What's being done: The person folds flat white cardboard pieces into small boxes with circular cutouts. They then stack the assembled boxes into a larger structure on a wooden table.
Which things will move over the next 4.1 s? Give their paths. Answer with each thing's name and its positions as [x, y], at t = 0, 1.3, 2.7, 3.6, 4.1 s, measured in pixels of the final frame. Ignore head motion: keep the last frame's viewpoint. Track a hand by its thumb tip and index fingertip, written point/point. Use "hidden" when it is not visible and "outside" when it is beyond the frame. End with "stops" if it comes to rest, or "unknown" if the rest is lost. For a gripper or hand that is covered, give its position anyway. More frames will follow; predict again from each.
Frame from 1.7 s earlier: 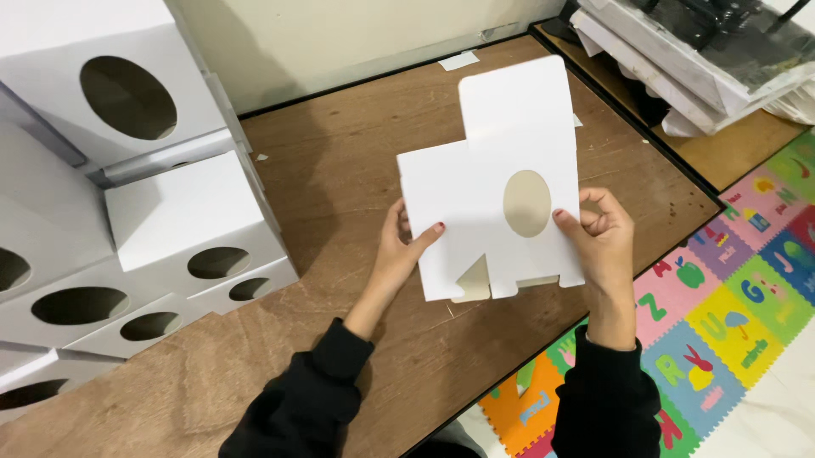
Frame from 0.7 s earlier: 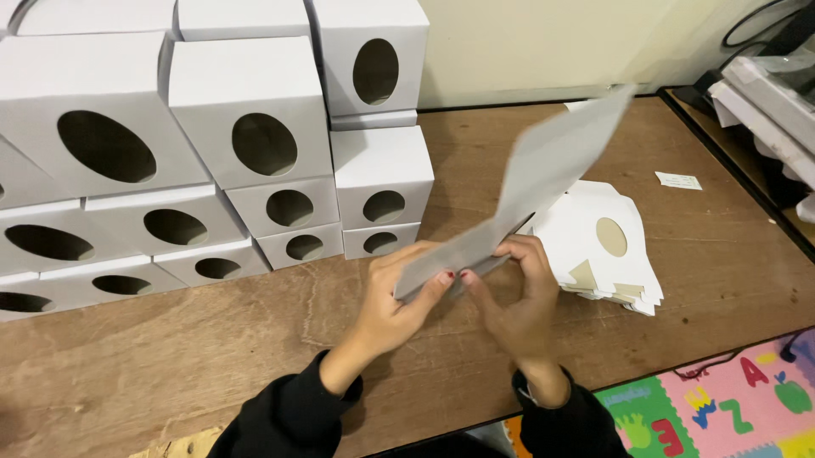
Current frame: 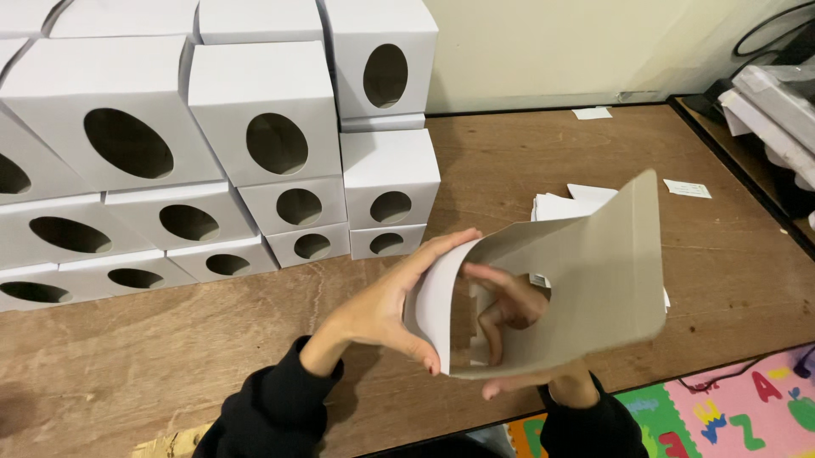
white cardboard box with oval cutout: [535, 295] [427, 334] [417, 361] [461, 346] [476, 381]
left hand: [435, 373]/[468, 234] [401, 290]/[379, 242] [364, 294]/[378, 332] [453, 356]/[450, 310] [437, 348]/[450, 348]
right hand: [483, 401]/[465, 268] [501, 319]/[456, 252] [471, 283]/[468, 331] [474, 346]/[454, 292] [483, 329]/[461, 330]

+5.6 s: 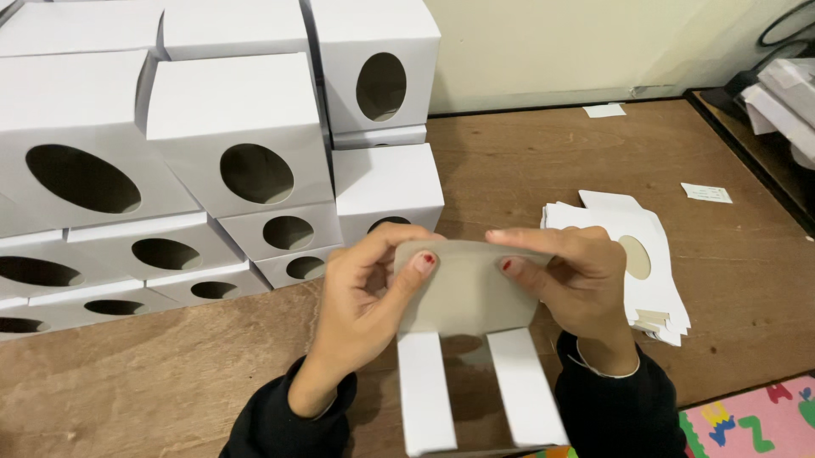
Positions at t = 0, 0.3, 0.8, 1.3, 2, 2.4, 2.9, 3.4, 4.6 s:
white cardboard box with oval cutout: [471, 350] [478, 347] [521, 280] [528, 292] [515, 323] [538, 344] [543, 366] [531, 375] [545, 229]
left hand: [430, 253]/[443, 242] [452, 270]/[459, 284] [503, 339]/[423, 194] [508, 372]/[478, 228] [485, 410]/[502, 247] [509, 433]/[491, 241] [501, 441]/[506, 249] [493, 423]/[508, 274] [414, 337]/[313, 168]
right hand: [509, 265]/[494, 243] [505, 273]/[482, 286] [611, 204]/[599, 195] [644, 391]/[569, 283] [513, 300]/[504, 231] [520, 311]/[491, 268] [515, 331]/[518, 322] [547, 330]/[530, 327] [646, 235]/[556, 197]

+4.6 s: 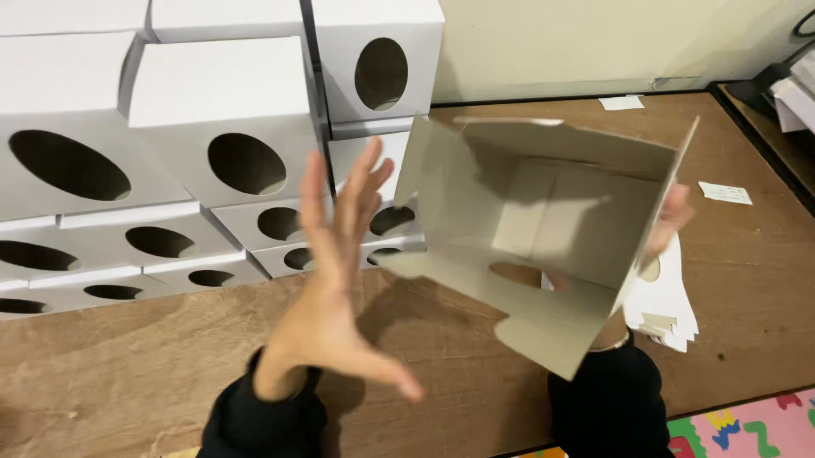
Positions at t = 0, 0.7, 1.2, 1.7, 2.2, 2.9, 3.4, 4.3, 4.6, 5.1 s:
white cardboard box with oval cutout: [541, 229] [448, 315] [440, 324] [441, 327] [442, 323] [440, 324] [438, 327] [437, 319] [435, 318] [432, 313]
left hand: [392, 343]/[290, 160] [435, 358]/[404, 272] [423, 321]/[426, 286] [421, 305]/[439, 280] [426, 277]/[437, 278] [398, 308]/[388, 329] [403, 335]/[385, 363] [424, 388]/[434, 354] [421, 368]/[419, 343] [439, 360]/[436, 312]
right hand: [647, 241]/[556, 195] [452, 359]/[480, 261] [470, 301]/[456, 280] [462, 309]/[453, 280] [454, 315]/[453, 284] [472, 289]/[493, 317] [477, 323]/[506, 353] [464, 366]/[467, 339] [455, 362]/[451, 329] [444, 346]/[435, 312]

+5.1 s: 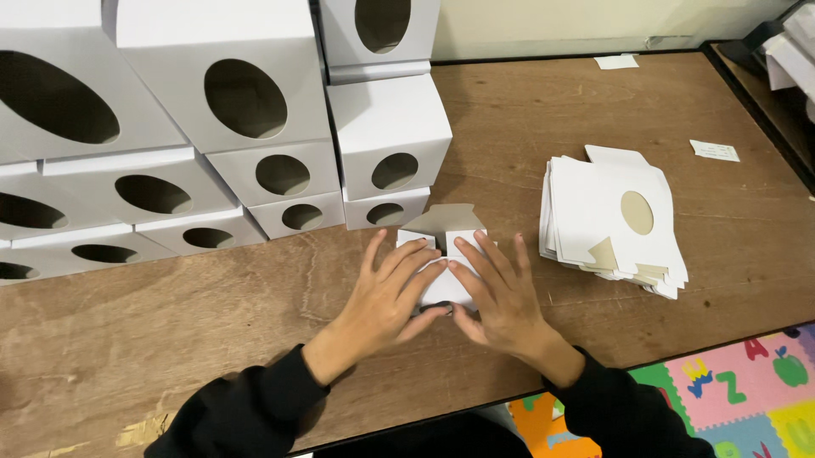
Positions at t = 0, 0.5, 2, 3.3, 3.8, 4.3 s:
white cardboard box with oval cutout: [442, 265] [446, 272] [451, 288] [465, 297] [477, 285] [487, 277]
left hand: [450, 309]/[447, 262] [454, 317]/[451, 270] [422, 326]/[407, 322] [462, 319]/[466, 315] [463, 321]/[457, 322] [477, 338]/[465, 345]
right hand: [452, 298]/[445, 262] [450, 293]/[454, 269] [481, 330]/[482, 323] [497, 312]/[487, 244] [480, 308]/[516, 239] [522, 359]/[566, 232]

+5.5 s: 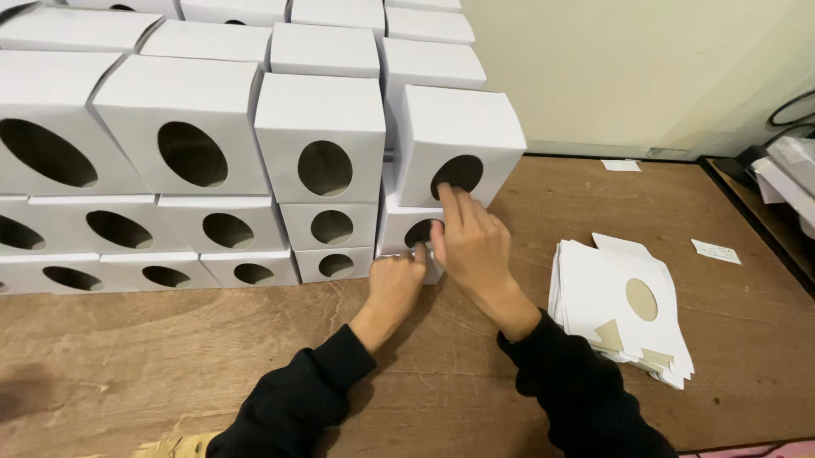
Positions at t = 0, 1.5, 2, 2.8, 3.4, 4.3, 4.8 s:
white cardboard box with oval cutout: [456, 146] outside outside outside stops
white cardboard box with oval cutout: [413, 224] outside outside outside stops
white cardboard box with oval cutout: [420, 268] outside outside outside stops
white cardboard box with oval cutout: [321, 140] [321, 140] [321, 140] [321, 140] [355, 134] [15, 229] outside
white cardboard box with oval cutout: [330, 225] [330, 225] [330, 225] [330, 225] [333, 218] [52, 336] outside
white cardboard box with oval cutout: [335, 265] [335, 265] [335, 265] [335, 265] [354, 262] [131, 365] [67, 338]
left hand: [411, 266]/[418, 248] outside outside [154, 374]/[151, 344] [341, 253]/[348, 232] [116, 354]/[122, 336] [44, 326]/[49, 310]
right hand: [434, 220]/[440, 185] outside outside [149, 320]/[120, 298] [360, 209]/[349, 188] [44, 331]/[36, 321] outside

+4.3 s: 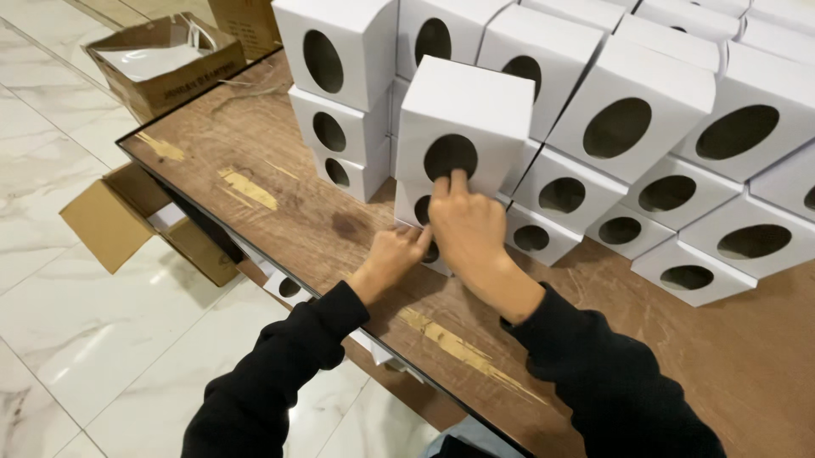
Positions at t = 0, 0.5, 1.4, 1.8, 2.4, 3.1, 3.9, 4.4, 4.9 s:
white cardboard box with oval cutout: [335, 48] [335, 48] [335, 48] [335, 48] [335, 40] [328, 37] stops
white cardboard box with oval cutout: [461, 130] [421, 80] [425, 113] [419, 93] [427, 77] [417, 69] [407, 68] stops
white cardboard box with oval cutout: [415, 206] [382, 160] [402, 193] [386, 169] [384, 156] [373, 143] [393, 156] stops
white cardboard box with oval cutout: [432, 252] [400, 212] [407, 215] [404, 215] [393, 204] [380, 197] [394, 201] stops
white cardboard box with oval cutout: [633, 108] [633, 108] [633, 108] [633, 108] [633, 108] [633, 108] [623, 106] [634, 130] [508, 137]
white cardboard box with oval cutout: [565, 192] [565, 192] [565, 192] [565, 192] [565, 192] [565, 192] [550, 182] [554, 203] [456, 208]
white cardboard box with oval cutout: [535, 237] [535, 237] [535, 237] [535, 237] [535, 237] [535, 237] [534, 230] [536, 257] [449, 246]
left hand: [419, 239]/[428, 229] [387, 196]/[395, 188] [396, 207]/[381, 176] [401, 204]/[389, 180] [295, 43]/[307, 40] [285, 56]/[302, 49] [558, 251]/[550, 249] [566, 247]/[555, 258] [481, 263]/[476, 261]
right hand: [446, 202]/[447, 194] [406, 146]/[408, 136] [432, 189]/[426, 153] [418, 152]/[419, 141] [390, 135]/[411, 134] [401, 137]/[395, 105] [581, 175]/[601, 133] [592, 208]/[597, 191] [499, 214]/[500, 204]

